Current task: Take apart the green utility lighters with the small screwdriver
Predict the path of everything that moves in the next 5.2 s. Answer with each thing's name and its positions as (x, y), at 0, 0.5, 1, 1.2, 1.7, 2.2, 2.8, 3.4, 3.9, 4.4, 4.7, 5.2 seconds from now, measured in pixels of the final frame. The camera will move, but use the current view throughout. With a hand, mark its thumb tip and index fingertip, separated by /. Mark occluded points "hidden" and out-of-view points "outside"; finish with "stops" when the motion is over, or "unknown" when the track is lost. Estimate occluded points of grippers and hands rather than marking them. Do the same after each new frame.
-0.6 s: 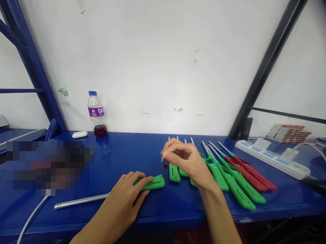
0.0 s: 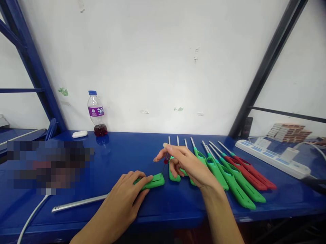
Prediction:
small screwdriver: (166, 161) (167, 156) (165, 156) (163, 154) (162, 152) (160, 154) (168, 169) (167, 167) (165, 164) (156, 166) (156, 167) (156, 169)
tiny metal screw: hidden hidden hidden hidden hidden hidden hidden hidden (158, 173) (145, 175) (145, 175) (142, 175)
left hand: (147, 186)/(155, 178) (146, 187)/(155, 179) (146, 186)/(155, 177) (146, 187)/(155, 179) (146, 187)/(154, 179) (145, 187)/(154, 179) (146, 187)/(155, 179) (146, 187)/(155, 178) (146, 188)/(156, 179) (141, 180)/(147, 179) (141, 180)/(146, 180) (139, 179)/(144, 180)
right hand: (164, 144)/(156, 163) (168, 139)/(168, 147) (167, 142)/(161, 139) (158, 149)/(159, 147) (161, 149)/(153, 141) (157, 154)/(150, 146) (161, 176)/(160, 175) (160, 174)/(162, 176) (157, 167)/(159, 170) (146, 169)/(147, 174) (145, 170)/(146, 176) (143, 171)/(146, 179)

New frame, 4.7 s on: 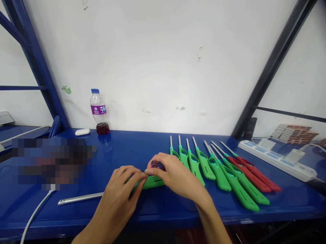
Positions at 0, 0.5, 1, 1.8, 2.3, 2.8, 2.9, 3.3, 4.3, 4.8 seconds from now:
green utility lighter body: (149, 183) (147, 184) (142, 187) stops
small screwdriver: (158, 165) (157, 168) (158, 171) (157, 173) (159, 175) (159, 178) (159, 178) (159, 180) (160, 177) (159, 177)
tiny metal screw: (147, 174) (144, 174) (144, 177) (138, 178) (136, 179) (133, 182) (133, 182) (132, 182) (133, 178) (132, 178)
left hand: (143, 178)/(148, 179) (141, 178)/(146, 178) (142, 177)/(143, 188) (141, 176)/(136, 193) (139, 178)/(134, 197) (136, 177)/(130, 199) (136, 177)/(130, 199) (135, 178)/(129, 197) (133, 173)/(125, 204) (133, 174)/(123, 206)
right hand: (147, 168)/(148, 174) (145, 170)/(148, 177) (145, 170)/(147, 182) (140, 174)/(142, 186) (142, 171)/(132, 187) (140, 174)/(131, 189) (141, 173)/(132, 189) (145, 175)/(129, 190) (142, 171)/(136, 186) (141, 171)/(134, 184)

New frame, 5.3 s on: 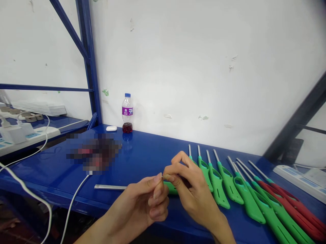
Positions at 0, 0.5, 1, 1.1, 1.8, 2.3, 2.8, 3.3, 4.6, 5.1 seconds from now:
green utility lighter body: (171, 189) (171, 189) (171, 189) (171, 189) (171, 189) (161, 188) (167, 174) (168, 168) (191, 185) (204, 196)
small screwdriver: (186, 183) (186, 184) (185, 185) (185, 186) (186, 171) (181, 177) (194, 173) (238, 190) (234, 178) (225, 190)
tiny metal screw: (162, 176) (162, 177) (160, 177) (160, 179) (170, 164) (170, 170) (170, 176) (170, 183) stops
left hand: (162, 175)/(156, 198) (161, 177)/(154, 200) (160, 177)/(153, 200) (160, 177)/(152, 200) (149, 158)/(145, 175) (146, 184)/(147, 178) (151, 177)/(156, 170) (149, 173)/(154, 174) (172, 211)/(168, 223) (186, 227)/outside
right hand: (168, 172)/(163, 183) (171, 172)/(162, 181) (173, 173)/(158, 180) (172, 173)/(157, 181) (174, 162)/(170, 166) (169, 171)/(167, 176) (174, 181)/(179, 177) (178, 174)/(176, 162) (210, 151)/(207, 171) (245, 180)/(211, 176)

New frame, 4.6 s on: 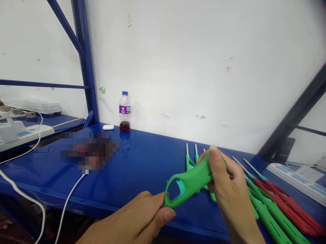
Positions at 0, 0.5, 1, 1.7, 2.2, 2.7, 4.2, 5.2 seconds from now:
green utility lighter body: (188, 183) (201, 194) (168, 191) (164, 195) (155, 194) (155, 193) (168, 197) (171, 196)
small screwdriver: (230, 176) (221, 188) (214, 197) (193, 190) (201, 194) (201, 192) (194, 174) (229, 196)
green lighter casing half: hidden hidden hidden hidden hidden hidden (181, 164) (176, 170)
metal lighter nozzle tube: hidden hidden hidden hidden hidden hidden (140, 186) (112, 180)
left hand: (170, 210)/(165, 222) (183, 225)/outside (144, 184)/(144, 185) (144, 185)/(144, 188) (143, 189)/(143, 192) (143, 189)/(143, 192) (141, 189)/(144, 188) (152, 179)/(151, 187)
right hand: (207, 149)/(204, 170) (241, 178)/(207, 174) (191, 205)/(184, 185) (173, 193)/(173, 183) (152, 205)/(158, 191) (154, 201)/(161, 199) (171, 166)/(173, 160) (184, 195)/(180, 198)

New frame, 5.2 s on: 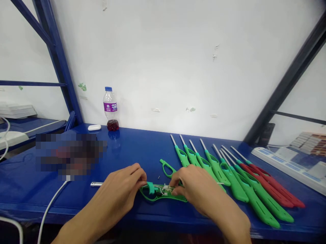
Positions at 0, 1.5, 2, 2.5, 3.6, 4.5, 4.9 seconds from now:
green utility lighter body: (161, 192) (164, 193) (158, 193) (158, 193) (155, 192) (171, 182) (187, 152)
small screwdriver: (218, 184) (205, 176) (182, 177) hidden (182, 187) (199, 175) (206, 157)
metal lighter nozzle tube: (98, 184) (104, 185) (99, 185) (99, 185) (120, 162) (139, 131) (141, 130)
clear lighter fuel tank: (170, 189) (187, 175) (162, 177) (157, 172) (160, 174) stops
left hand: (142, 177)/(142, 186) (144, 184)/(169, 180) (147, 176)/(156, 185) (132, 164)/(136, 165) (123, 163)/(134, 163) (149, 135)/(149, 130) (158, 137)/(159, 132)
right hand: (176, 189)/(171, 193) (185, 170)/(178, 174) (161, 175)/(153, 178) (155, 169)/(156, 166) (176, 202)/(170, 189) (188, 179)/(188, 178) (199, 155)/(195, 158)

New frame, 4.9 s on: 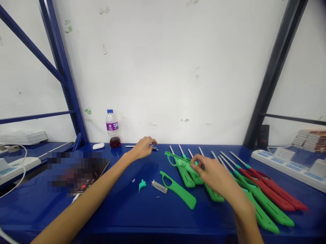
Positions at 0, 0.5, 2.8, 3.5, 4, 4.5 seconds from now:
green utility lighter body: (181, 163) (176, 169) (172, 176) stops
green lighter casing half: (178, 190) (181, 191) (172, 174) stops
left hand: (158, 150)/(158, 146) (167, 177)/(165, 174) (162, 168)/(163, 164) unknown
right hand: (195, 165)/(193, 168) (183, 168)/(181, 169) (176, 178)/(179, 178) stops

